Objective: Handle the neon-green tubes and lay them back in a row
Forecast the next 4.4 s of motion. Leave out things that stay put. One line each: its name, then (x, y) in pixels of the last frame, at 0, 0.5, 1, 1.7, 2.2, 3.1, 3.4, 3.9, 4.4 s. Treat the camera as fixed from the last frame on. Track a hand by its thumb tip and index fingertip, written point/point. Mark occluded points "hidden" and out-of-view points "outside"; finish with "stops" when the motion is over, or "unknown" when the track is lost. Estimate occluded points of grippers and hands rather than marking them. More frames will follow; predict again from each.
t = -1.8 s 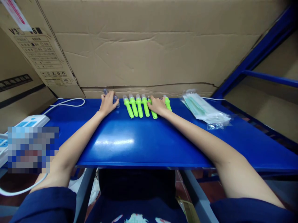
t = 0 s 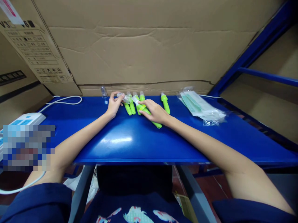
neon-green tube: (147, 113) (142, 109) (147, 107) (144, 107) (140, 101) (140, 107) (140, 104) (142, 106) (140, 108)
clear plastic cap: (123, 98) (128, 104) (137, 107) (132, 106) (124, 103) (127, 104) (127, 104) (127, 107) (126, 107)
left hand: (125, 94)/(120, 93) (136, 105)/(128, 101) (137, 110)/(140, 103) (138, 110)/(132, 104) (131, 105)/(127, 100) (133, 109)/(128, 101) (133, 107)/(127, 101) (132, 107)/(127, 105) (134, 112)/(127, 106)
right hand: (140, 112)/(137, 105) (139, 112)/(142, 102) (145, 109)/(145, 97) (143, 108)/(143, 101) (152, 102)/(151, 99) (147, 107)/(152, 113) (149, 103)/(151, 108) (150, 108)/(150, 107) (150, 109)/(151, 110)

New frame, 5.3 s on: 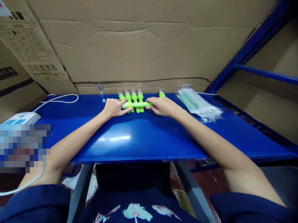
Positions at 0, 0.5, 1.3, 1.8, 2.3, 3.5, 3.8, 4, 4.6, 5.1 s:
neon-green tube: (139, 105) (150, 93) (142, 102) (143, 101) (143, 106) (142, 105) (143, 106) (142, 105) (151, 90) (157, 96)
clear plastic cap: (125, 105) (133, 93) (126, 103) (129, 101) (130, 105) (131, 105) (131, 106) (131, 105) (139, 85) (146, 94)
left hand: (133, 109)/(124, 103) (141, 95)/(129, 93) (134, 108)/(127, 99) (136, 105)/(127, 100) (137, 108)/(128, 104) (138, 109)/(129, 103) (139, 109)/(129, 105) (138, 108)/(128, 102) (125, 92)/(119, 83) (107, 91)/(104, 86)
right hand: (148, 107)/(149, 106) (154, 98)/(155, 91) (151, 100)/(151, 103) (145, 103)/(148, 98) (144, 108)/(150, 106) (146, 107)/(146, 104) (146, 107)/(147, 106) (146, 107)/(147, 105) (158, 93)/(162, 94) (159, 97)/(162, 99)

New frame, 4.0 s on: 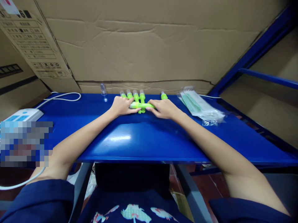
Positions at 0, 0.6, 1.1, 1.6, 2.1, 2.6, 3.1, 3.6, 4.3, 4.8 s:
neon-green tube: (145, 105) (154, 91) (160, 97) (155, 102) (149, 104) stops
neon-green tube: (164, 97) (164, 97) (164, 97) (164, 97) (166, 104) (166, 103) (165, 106) (162, 102) (148, 103) (147, 102)
clear plastic cap: (133, 105) (141, 86) (149, 95) (147, 94) (148, 92) stops
clear plastic cap: (103, 89) (103, 89) (103, 89) (104, 86) (106, 88) (107, 91) (109, 93) (112, 87) (132, 98) (136, 102)
left hand: (140, 109)/(130, 102) (127, 92)/(122, 83) (109, 91)/(106, 85) (109, 92)/(108, 91) (112, 92)/(110, 92) (113, 91)/(111, 85) (112, 96)/(109, 88) (119, 84)/(111, 82) (141, 103)/(133, 95) (142, 106)/(140, 99)
right hand: (148, 107)/(148, 105) (160, 94)/(164, 95) (161, 98)/(164, 100) (154, 107)/(154, 100) (160, 98)/(160, 95) (161, 99)/(164, 91) (160, 103)/(162, 95) (157, 99)/(157, 89) (146, 107)/(145, 97) (147, 104)/(147, 98)

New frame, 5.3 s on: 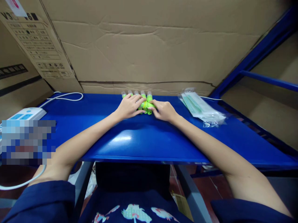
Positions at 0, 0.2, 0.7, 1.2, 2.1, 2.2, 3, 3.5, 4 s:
neon-green tube: (149, 106) (149, 106) (147, 106) (149, 108) (144, 100) (143, 101) (141, 95) (141, 102) (141, 103)
left hand: (147, 111)/(144, 100) (147, 112)/(145, 101) (145, 109)/(142, 101) (147, 112)/(144, 103) (134, 102)/(132, 96) (135, 103)/(132, 97) (132, 98)/(128, 88) (133, 102)/(128, 94) (134, 106)/(130, 96)
right hand: (149, 107)/(149, 103) (150, 107)/(149, 106) (144, 109)/(145, 104) (145, 110)/(147, 108) (153, 103)/(152, 99) (153, 103)/(151, 100) (151, 99)/(153, 94) (152, 105)/(151, 104) (153, 100)/(159, 107)

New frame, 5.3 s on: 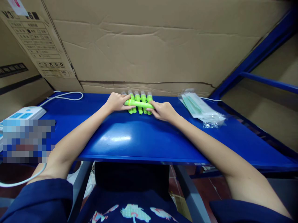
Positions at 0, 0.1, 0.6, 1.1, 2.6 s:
neon-green tube: (140, 104) (141, 104) (141, 105) (141, 105) (116, 95)
left hand: (134, 107)/(128, 99) (134, 106)/(128, 100) (133, 103)/(129, 101) (134, 104)/(130, 97) (119, 86)/(114, 79)

